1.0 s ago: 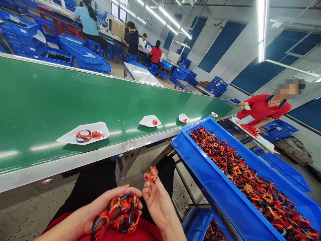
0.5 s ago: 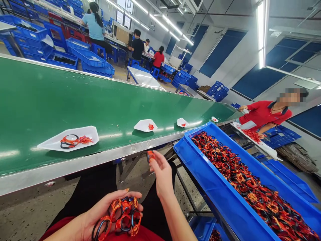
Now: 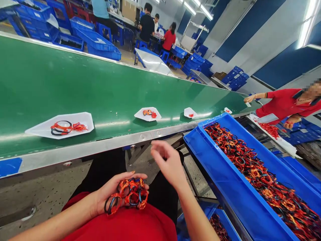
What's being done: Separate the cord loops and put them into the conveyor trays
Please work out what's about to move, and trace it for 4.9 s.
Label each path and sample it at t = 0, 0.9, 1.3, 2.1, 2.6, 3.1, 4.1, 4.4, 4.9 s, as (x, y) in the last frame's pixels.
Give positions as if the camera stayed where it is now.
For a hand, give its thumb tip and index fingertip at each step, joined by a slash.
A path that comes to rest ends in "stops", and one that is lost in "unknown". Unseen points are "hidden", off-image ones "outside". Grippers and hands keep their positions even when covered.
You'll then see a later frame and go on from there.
red and black cord loop: hidden (157, 194) (168, 184) (168, 179) (167, 147) (146, 120) stops
left hand: (134, 173)/(146, 177) (138, 172)/(148, 175) (138, 173)/(147, 176) (140, 173)/(147, 176) (138, 171)/(146, 175) (135, 170)/(145, 174) (141, 177)/(147, 176) stops
right hand: (153, 151)/(152, 144) (153, 202)/(159, 181) (171, 181)/(164, 178) (171, 176)/(163, 177) (168, 147)/(167, 141) (155, 151)/(152, 146) (153, 188)/(149, 182) (155, 189)/(150, 182) (157, 186)/(155, 185)

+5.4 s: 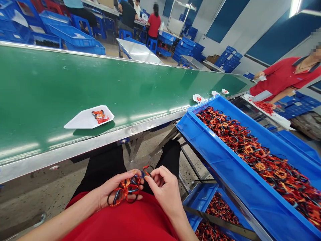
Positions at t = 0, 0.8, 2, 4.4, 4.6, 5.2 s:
red and black cord loop: (147, 171) (155, 167) (154, 166) (149, 107) stops
right hand: (149, 176)/(151, 181) (161, 165)/(157, 170) (159, 164)/(157, 167) unknown

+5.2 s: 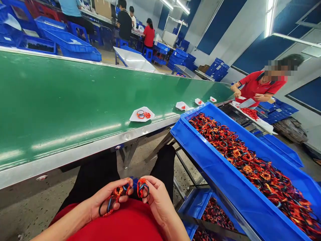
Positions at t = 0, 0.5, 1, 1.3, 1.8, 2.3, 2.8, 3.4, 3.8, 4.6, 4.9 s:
bunch of red and black cord loops: (115, 197) (116, 201) (117, 199) (116, 197) (116, 193) (112, 188) (114, 194) (111, 193) (111, 192) (111, 190) (109, 189)
red and black cord loop: (142, 189) (144, 182) (147, 181) (147, 181) (153, 131) (159, 107) (146, 111) stops
red and black cord loop: hidden hidden hidden hidden hidden hidden (118, 177) (138, 174) (138, 173) (147, 136) (160, 108)
left hand: (130, 178)/(131, 184) (134, 181)/(134, 186) (133, 179)/(133, 184) (132, 178)/(132, 184) (127, 173)/(131, 179) (122, 169)/(128, 170) (123, 169)/(133, 174) (123, 169)/(128, 174) (123, 169)/(127, 174) (122, 168)/(124, 172) (120, 167)/(123, 172)
right hand: (143, 180)/(140, 179) (144, 178)/(142, 179) (146, 179)/(142, 176) (147, 178)/(142, 176) (159, 129)/(157, 125) (159, 115)/(159, 109) (130, 176)/(128, 178) (140, 170)/(139, 171) (140, 171)/(139, 171) (151, 134)/(150, 135) (162, 108)/(161, 108)

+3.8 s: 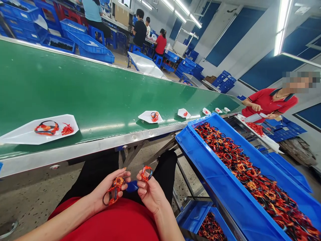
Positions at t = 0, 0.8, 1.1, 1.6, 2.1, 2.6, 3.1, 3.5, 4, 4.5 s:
bunch of red and black cord loops: (114, 190) (114, 188) (112, 187) (115, 177) (122, 170) (122, 179) (123, 180) (123, 182) (122, 180) (123, 182)
red and black cord loop: (146, 173) (157, 139) (169, 113) (164, 113) stops
left hand: (127, 169)/(130, 175) (125, 168)/(127, 172) (124, 167)/(126, 172) (123, 162)/(125, 164) (124, 157)/(127, 159) (129, 169)/(133, 166) (131, 172)/(135, 168) (134, 170)/(136, 173) (132, 170)/(136, 173) (134, 173)/(139, 173)
right hand: (144, 173)/(142, 173) (158, 137)/(156, 139) (170, 114)/(169, 114) (135, 159)/(132, 156) (120, 185)/(122, 172) (131, 178)/(134, 166) (133, 176)/(135, 167) (131, 180)/(131, 175) (138, 171)/(137, 175) (141, 171)/(135, 171)

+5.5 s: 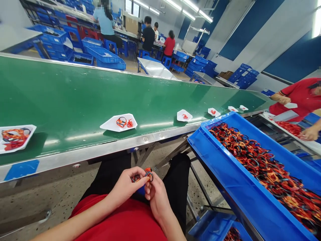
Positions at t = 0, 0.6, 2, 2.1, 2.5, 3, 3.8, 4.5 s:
bunch of red and black cord loops: (136, 178) (131, 180) (136, 164) (137, 164) (135, 164) (133, 160) (138, 168) (138, 167)
red and black cord loop: (149, 175) (143, 168) (139, 175) (140, 174) (143, 174) (150, 135) outside outside
left hand: (149, 177)/(148, 180) (141, 170)/(146, 172) (136, 165)/(139, 166) (136, 165)/(138, 166) (136, 165)/(137, 164) (134, 163)/(136, 164) (140, 166)/(141, 171) (142, 167)/(144, 169)
right hand: (149, 174)/(147, 176) (146, 174)/(144, 169) (145, 175)/(142, 179) (146, 175)/(143, 178) (149, 173)/(146, 175) (148, 139)/(148, 141) (229, 157)/(230, 154) (238, 157)/(238, 157)

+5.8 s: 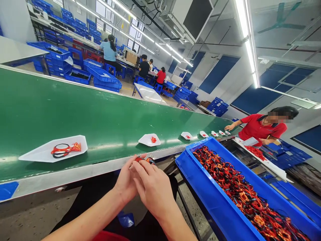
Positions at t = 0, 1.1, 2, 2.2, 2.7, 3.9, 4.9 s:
handful of red and black cord loops: (144, 161) (139, 186) (111, 188) (110, 186) (115, 194) (116, 193) (122, 178)
red and black cord loop: hidden (150, 173) (122, 144) (104, 144) stops
red and black cord loop: hidden hidden hidden hidden (127, 182) (149, 140) (149, 140)
left hand: (139, 156)/(145, 155) (143, 170)/(146, 173) (116, 167)/(120, 172) (112, 166)/(118, 170) (125, 173)/(130, 180) (116, 168)/(129, 173) (132, 179)/(135, 181)
right hand: (137, 179)/(132, 163) (155, 170)/(156, 161) (127, 138)/(123, 137) (122, 146)/(118, 144) (136, 176)/(134, 184) (136, 172)/(133, 169) (156, 164)/(153, 167)

